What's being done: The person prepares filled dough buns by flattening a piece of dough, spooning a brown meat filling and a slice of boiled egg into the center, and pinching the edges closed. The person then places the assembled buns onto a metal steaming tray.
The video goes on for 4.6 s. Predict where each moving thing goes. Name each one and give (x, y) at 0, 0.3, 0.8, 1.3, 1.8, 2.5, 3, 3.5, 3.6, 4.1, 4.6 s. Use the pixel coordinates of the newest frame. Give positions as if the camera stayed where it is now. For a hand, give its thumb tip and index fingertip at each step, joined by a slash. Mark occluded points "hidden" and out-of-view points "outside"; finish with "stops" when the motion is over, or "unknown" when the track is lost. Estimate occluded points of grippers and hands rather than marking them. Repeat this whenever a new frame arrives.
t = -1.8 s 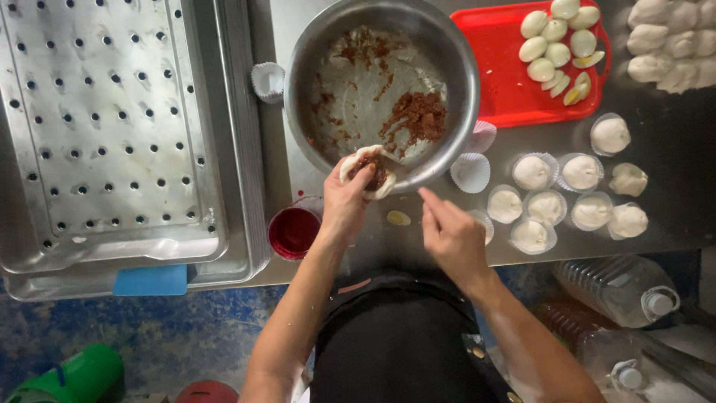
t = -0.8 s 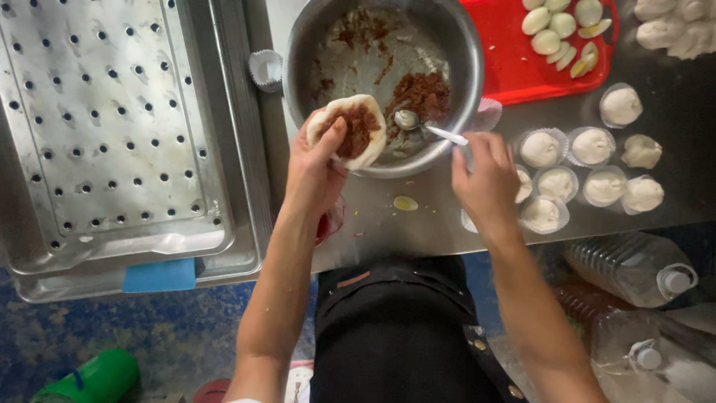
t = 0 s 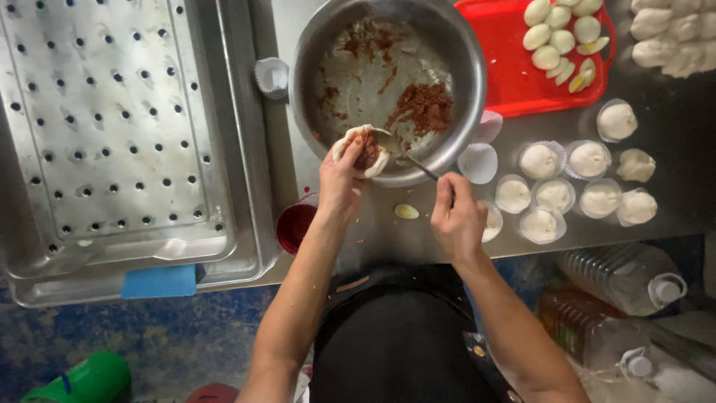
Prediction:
metal spoon: (407, 157) (432, 137) stops
white dough bun with filling: (361, 152) (362, 168) (370, 198) (368, 194) (382, 204) (379, 199) (388, 204) (397, 213) (395, 213) (393, 217) (392, 223)
boiled egg slice: (406, 212) (406, 212) (406, 212) (401, 201) (387, 203) (374, 201) (389, 211) (393, 211) (394, 211) hidden hidden
left hand: (355, 141)/(359, 132) (354, 156)/(364, 149) (364, 187)/(374, 181) (359, 184)/(370, 177) (387, 209)/(387, 192) (377, 206)/(377, 176) (395, 216)/(389, 183) (398, 222)/(401, 192) (399, 219)/(402, 190) (389, 221)/(401, 188) (382, 222)/(401, 198)
right hand: (443, 181)/(444, 180) (451, 142)/(453, 143) (421, 203)/(418, 176) (408, 212)/(405, 197) (397, 216)/(397, 203) (427, 198)/(429, 184) (416, 217)/(415, 194) (423, 217)/(424, 193) (417, 219)/(423, 206) (406, 225)/(401, 190) (398, 230)/(396, 220)

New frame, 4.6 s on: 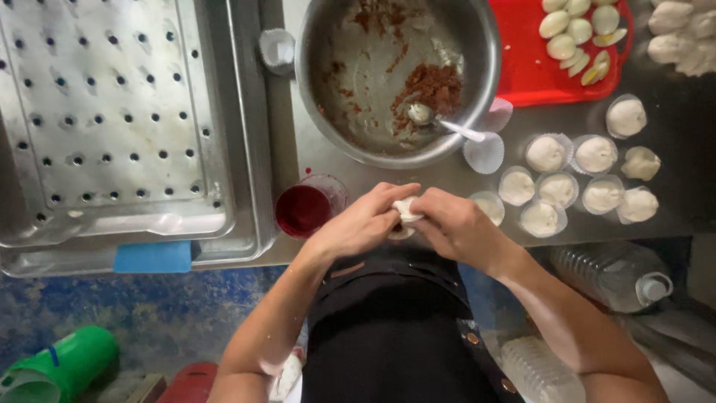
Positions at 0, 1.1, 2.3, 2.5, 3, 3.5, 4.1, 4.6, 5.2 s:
white dough bun with filling: (406, 214) (418, 196) (479, 232) (456, 214) (447, 218) (461, 228) (490, 153) (489, 160) (568, 115)
white paper liner: (483, 153) (483, 153) (483, 153) (483, 153) (483, 153) (483, 153) (483, 153) (478, 158) (568, 119)
white paper liner: hidden hidden hidden hidden hidden hidden hidden (463, 148) (461, 173)
left hand: (395, 211)/(417, 188) (393, 194)/(408, 179) (470, 235)/(491, 199) (421, 203)/(450, 182) (426, 208)/(450, 198) (452, 212)/(462, 197) (442, 192)/(442, 173) (440, 133)/(466, 140) (411, 177)/(395, 163)
right hand: (413, 222)/(413, 211) (427, 212)/(437, 189) (491, 243)/(490, 217) (479, 213)/(479, 201) (460, 223)/(463, 200) (468, 235)/(471, 228) (483, 166)/(501, 139) (495, 164)/(484, 145) (578, 135)/(602, 114)

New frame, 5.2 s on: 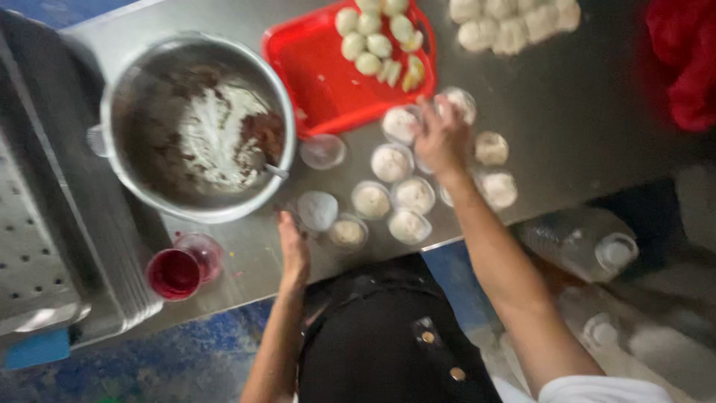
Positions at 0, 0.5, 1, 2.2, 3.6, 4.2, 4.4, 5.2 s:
metal spoon: (270, 168) (270, 168) (270, 168) (268, 169) (257, 168) (246, 159) (244, 154) (232, 178)
white dough piece: (490, 149) (446, 172) (262, 253) (263, 281) (295, 208) stops
left hand: (285, 219)/(279, 209) (301, 209)/(291, 181) (214, 202)/(286, 173) (245, 289)/(259, 279) (288, 206)/(296, 203) (282, 208)/(289, 198) (284, 213)/(292, 205) (283, 215)/(293, 211)
right hand: (413, 127)/(422, 102) (454, 166)/(455, 151) (226, 201)/(254, 139) (276, 175)/(293, 164) (276, 179)/(262, 165) (272, 153)/(266, 157) (276, 152)/(268, 150) (255, 174)/(247, 171)

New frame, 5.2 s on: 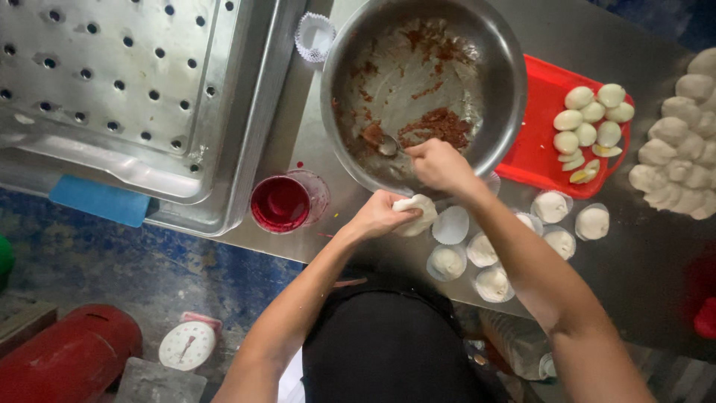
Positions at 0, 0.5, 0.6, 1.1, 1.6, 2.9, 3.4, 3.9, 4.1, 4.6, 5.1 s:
metal spoon: (398, 149) (395, 140) (393, 143) (425, 147) (445, 172) (427, 191) (442, 173) (430, 145) (413, 167) (396, 187) (421, 192)
white dough piece: (415, 214) (394, 209) (391, 204) (374, 195) (393, 175) (394, 188) (373, 184) (372, 200) (371, 193) (370, 176) (362, 175)
left hand: (419, 215)/(421, 214) (396, 205)/(401, 203) (394, 199)/(398, 197) (373, 191)/(383, 187) (371, 166)/(391, 152) (370, 174)/(395, 168) (363, 174)/(373, 162) (369, 193)/(374, 179) unknown
right hand: (419, 163)/(407, 151) (413, 141)/(404, 133) (410, 149)/(400, 146) (452, 159)/(435, 152) (468, 205)/(459, 179) (450, 212)/(439, 194) (462, 198)/(457, 184) (446, 164)/(441, 159) (436, 179)/(422, 167) (415, 223)/(408, 198) (448, 214)/(437, 204)

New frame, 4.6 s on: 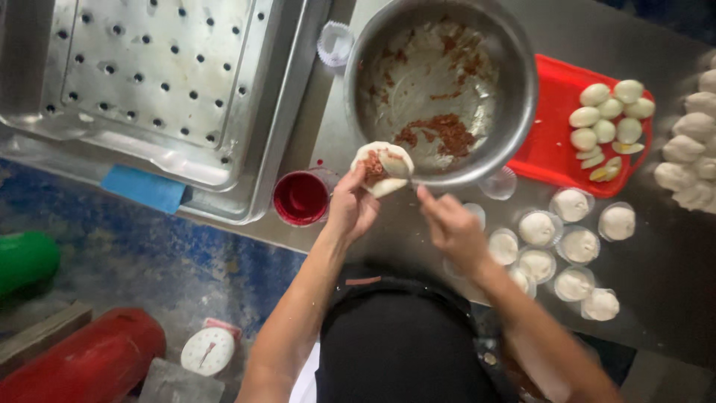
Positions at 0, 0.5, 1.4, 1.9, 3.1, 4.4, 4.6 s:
metal spoon: (407, 178) (433, 187) (463, 194) (444, 188) (462, 162) stops
white dough piece: (383, 169) (375, 166) (394, 174) (405, 173) (460, 221) (486, 218) (487, 229)
boiled egg slice: (603, 174) (603, 174) (603, 174) (603, 174) (588, 184) (506, 222) (491, 230)
left hand: (363, 165)/(380, 152) (362, 164)/(374, 147) (397, 166)/(396, 150) (411, 169)/(415, 157) (462, 220)/(461, 201) (488, 219)/(492, 203) (487, 229)/(493, 209)
right hand: (424, 212)/(417, 187) (459, 208)/(448, 198) (480, 215)/(483, 195) (469, 231)/(472, 209) (591, 187)/(598, 178) (517, 236)/(522, 223) (522, 248)/(525, 231)

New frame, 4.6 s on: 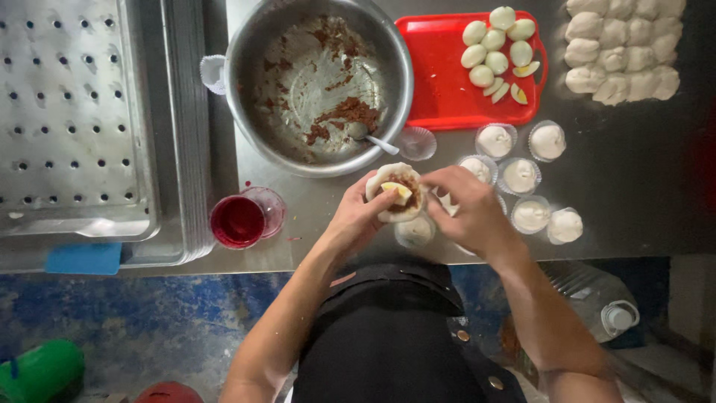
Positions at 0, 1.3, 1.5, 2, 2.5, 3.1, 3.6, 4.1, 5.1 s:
white dough piece: (396, 191) (389, 225) (387, 215) (395, 220) (398, 201) (387, 194) (386, 194) (377, 198) (379, 198)
boiled egg slice: (396, 191) (383, 229) (382, 222) hidden hidden hidden hidden hidden hidden
left hand: (391, 191)/(399, 172) (387, 231)/(394, 195) (394, 222)/(398, 191) (394, 231)/(408, 205) (370, 197)/(382, 165) (382, 201)/(384, 161) (365, 193)/(383, 166) (355, 199)/(376, 171) (355, 180)/(390, 175)
right hand: (426, 197)/(421, 181) (422, 243)/(421, 194) (406, 224)/(415, 208) (402, 236)/(408, 219) (413, 214)/(419, 203) (398, 207)/(401, 193) (386, 205)/(390, 183) (390, 209)/(397, 187) (396, 208)/(400, 193)

